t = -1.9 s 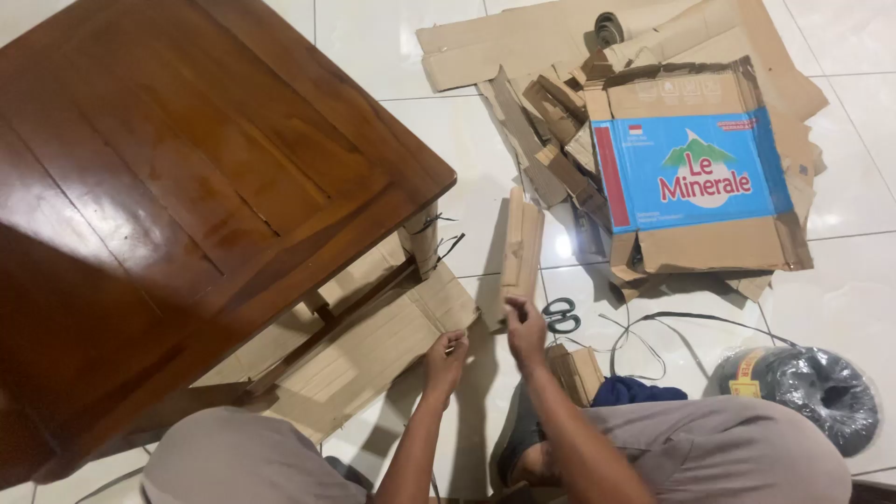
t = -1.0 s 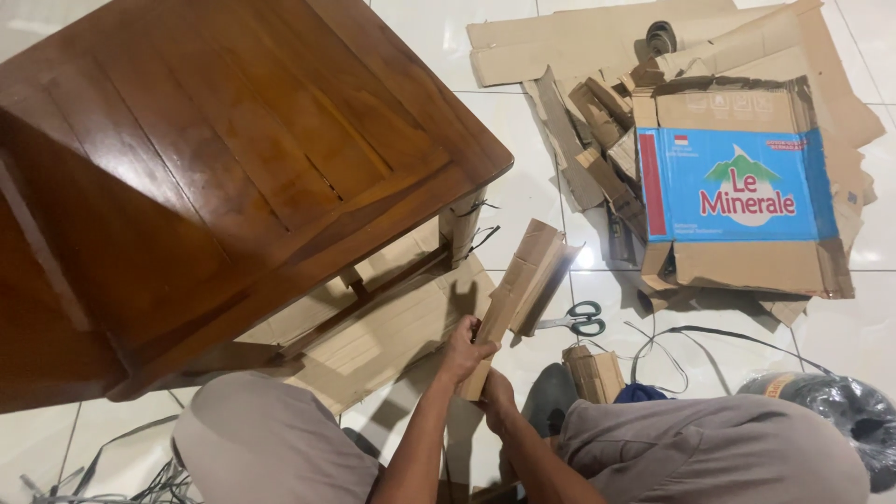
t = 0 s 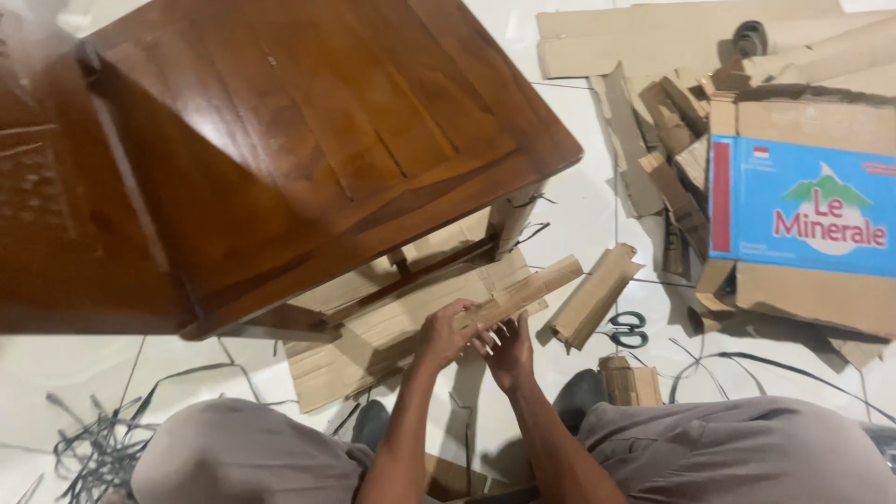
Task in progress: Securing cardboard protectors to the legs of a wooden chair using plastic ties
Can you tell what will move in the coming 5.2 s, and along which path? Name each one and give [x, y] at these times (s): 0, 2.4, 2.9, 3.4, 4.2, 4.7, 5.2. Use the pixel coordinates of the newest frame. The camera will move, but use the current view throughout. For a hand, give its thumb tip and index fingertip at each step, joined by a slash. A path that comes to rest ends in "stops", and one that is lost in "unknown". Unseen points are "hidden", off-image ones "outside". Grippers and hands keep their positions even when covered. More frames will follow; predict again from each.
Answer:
long folded cardboard protector: [518, 295] [435, 276] [428, 279] [424, 282] stops
left hand: [476, 328]/[476, 310] [365, 286]/[365, 274] [367, 313]/[349, 311] [365, 328]/[353, 330] [360, 302]/[359, 303] [358, 296]/[363, 297] [399, 306]/[387, 310]
right hand: [523, 309]/[496, 313] [467, 249]/[476, 257] [466, 246]/[475, 255] [469, 248]/[480, 254] [466, 246]/[480, 253] stops

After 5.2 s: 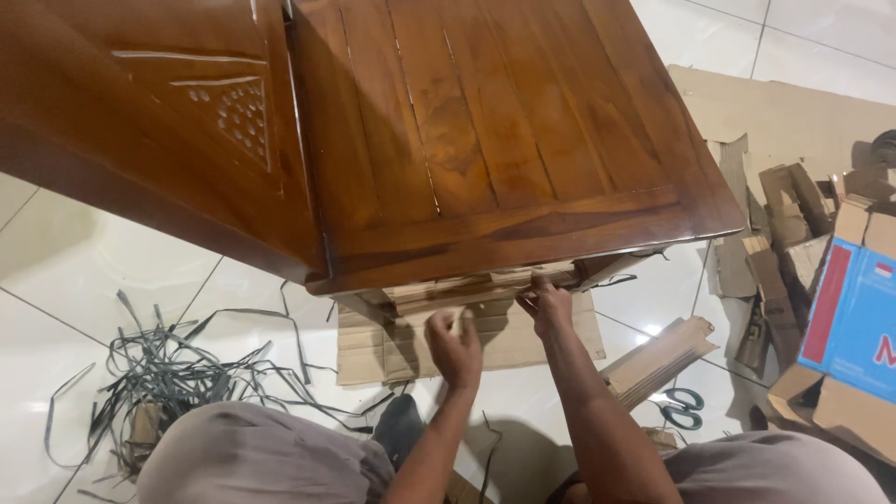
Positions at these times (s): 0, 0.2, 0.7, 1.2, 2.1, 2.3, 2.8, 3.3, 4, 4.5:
left hand: [464, 312]/[450, 312] [480, 302]/[462, 280] [462, 294]/[458, 295] [464, 295]/[453, 304] [482, 304]/[464, 301] [482, 303]/[465, 291] [481, 304]/[464, 297] [479, 302]/[464, 287] [487, 301]/[467, 280] [484, 298]/[465, 276]
right hand: [535, 272]/[542, 282] [534, 271]/[536, 282] [515, 291]/[531, 284] [518, 296]/[523, 281] [517, 297]/[517, 288] [512, 297]/[513, 293] [513, 297]/[518, 288] [504, 298]/[511, 288] [498, 302]/[509, 276] [503, 300]/[515, 286]

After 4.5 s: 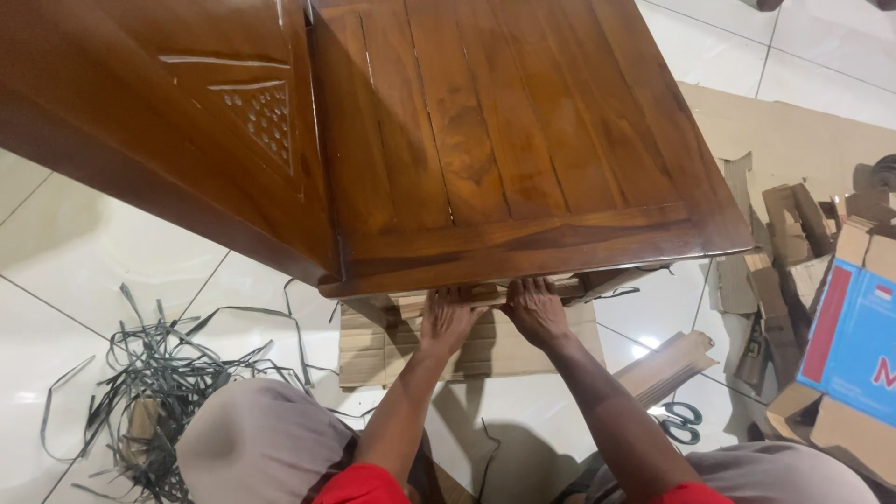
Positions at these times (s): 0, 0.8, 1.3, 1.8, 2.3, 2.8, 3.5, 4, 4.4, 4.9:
long folded cardboard protector: [487, 295] [486, 295] [484, 300] [478, 303] [477, 304] [479, 307] [476, 305] stops
left hand: [485, 305]/[467, 282] [466, 304]/[456, 283] [467, 305]/[454, 293] [471, 317]/[454, 286] [462, 315]/[461, 286] [457, 314]/[456, 297] [464, 316]/[458, 290] [462, 314]/[451, 288] [458, 322]/[448, 291] [472, 347]/[475, 342]
right hand: [504, 308]/[516, 294] [502, 306]/[514, 294] [497, 312]/[511, 300] [489, 317]/[503, 298] [490, 317]/[505, 302] [490, 316]/[505, 304] [492, 322]/[499, 290] [480, 339]/[484, 304] [475, 357]/[473, 325] [482, 365]/[477, 347]

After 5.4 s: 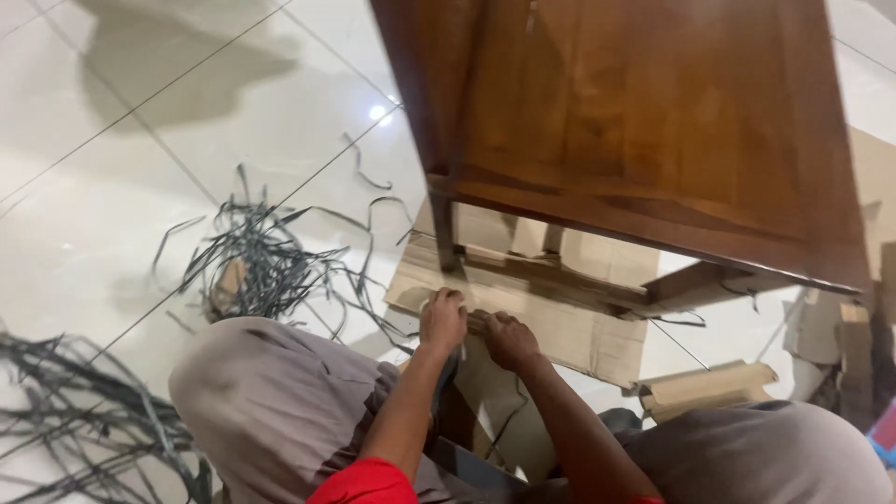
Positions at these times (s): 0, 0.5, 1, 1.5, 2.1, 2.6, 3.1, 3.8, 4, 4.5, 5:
black plastic tie: hidden [364, 298] [408, 267] [461, 305] [475, 297] [521, 318] [581, 347] [567, 368] [588, 332] [591, 317] [596, 314]
left hand: [463, 309]/[461, 302] [388, 310]/[371, 301] [425, 285]/[414, 278] [466, 323]/[461, 321] [472, 299]/[472, 291] [525, 305]/[519, 309] [583, 336]/[583, 329] [590, 304]/[597, 290] [586, 299]/[594, 287] [603, 304]/[600, 291] [609, 301]/[605, 287]
right hand: [486, 338]/[488, 327] [465, 338]/[466, 324] [471, 316]/[472, 309] [467, 283]/[462, 293] [487, 296]/[490, 305] [527, 322]/[523, 320] [578, 342]/[576, 350] [567, 361]/[562, 363] [593, 336]/[587, 333] [602, 313]/[610, 316] [604, 310]/[613, 309]

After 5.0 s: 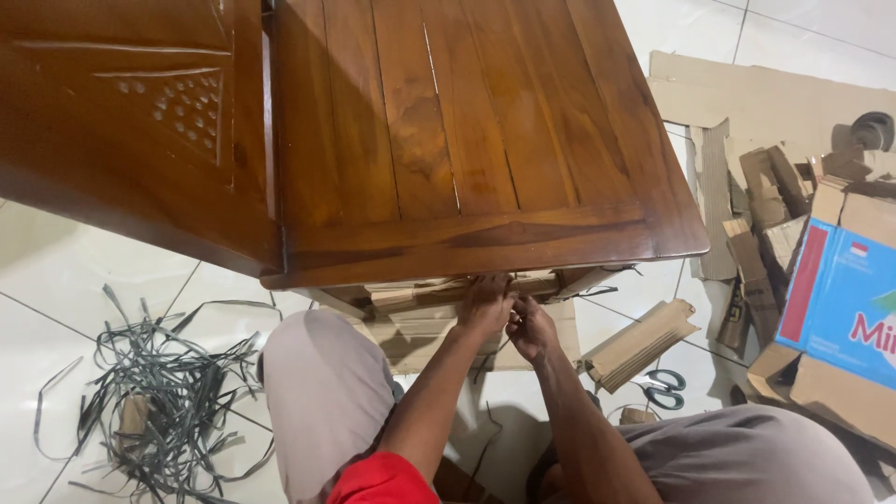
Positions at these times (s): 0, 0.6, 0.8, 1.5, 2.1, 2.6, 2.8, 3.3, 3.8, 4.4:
black plastic tie: [510, 311] [514, 311] [514, 310] [514, 291] [518, 280] stops
left hand: [516, 294]/[509, 281] [511, 282]/[505, 300] [512, 284]/[501, 297] [517, 280]/[495, 290] [510, 274]/[505, 285] [512, 285]/[508, 292] [515, 283]/[507, 289] [516, 276]/[509, 286] [520, 273]/[511, 285] [515, 268]/[508, 277]
right hand: [515, 304]/[522, 300] [511, 308]/[524, 306] [511, 307]/[519, 303] [515, 305]/[509, 309] [532, 269]/[524, 271] [523, 275]/[520, 280] [531, 268]/[526, 275] [541, 292]/[534, 294] [520, 294]/[528, 284] [510, 292]/[514, 280]

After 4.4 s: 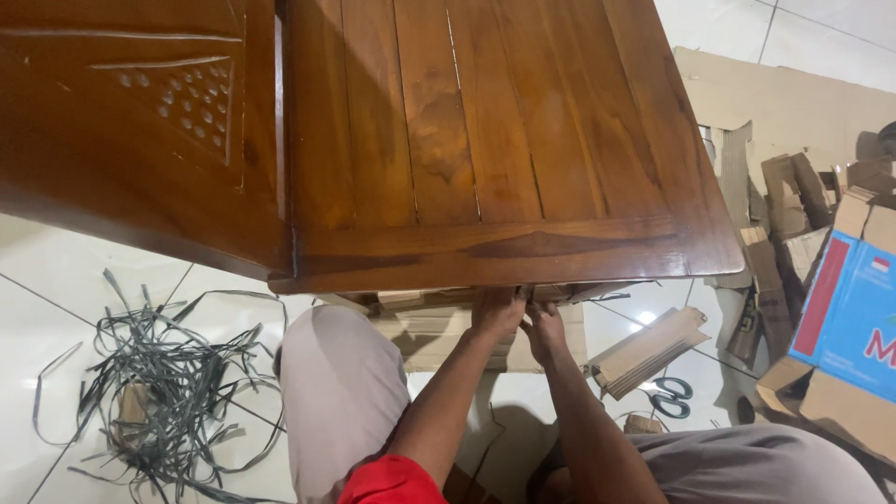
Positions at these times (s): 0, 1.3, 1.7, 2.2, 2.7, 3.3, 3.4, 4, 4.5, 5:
black plastic tie: [529, 297] [527, 306] [537, 313] [537, 306] [542, 304] [539, 304] [539, 305] [527, 303] stops
left hand: [527, 284]/[519, 292] [535, 301]/[530, 302] [537, 315]/[534, 311] [531, 311]/[532, 310] [535, 312]/[536, 311] [540, 310]/[537, 302] [540, 313]/[538, 304] [519, 291]/[515, 298] stops
right hand: [518, 306]/[523, 292] [527, 332]/[529, 348] [528, 328]/[532, 330] [536, 322]/[537, 327] [539, 311]/[542, 314] [540, 310]/[538, 311] [542, 311]/[540, 311] [535, 320]/[536, 323] [539, 330]/[537, 338] [546, 311]/[536, 325]

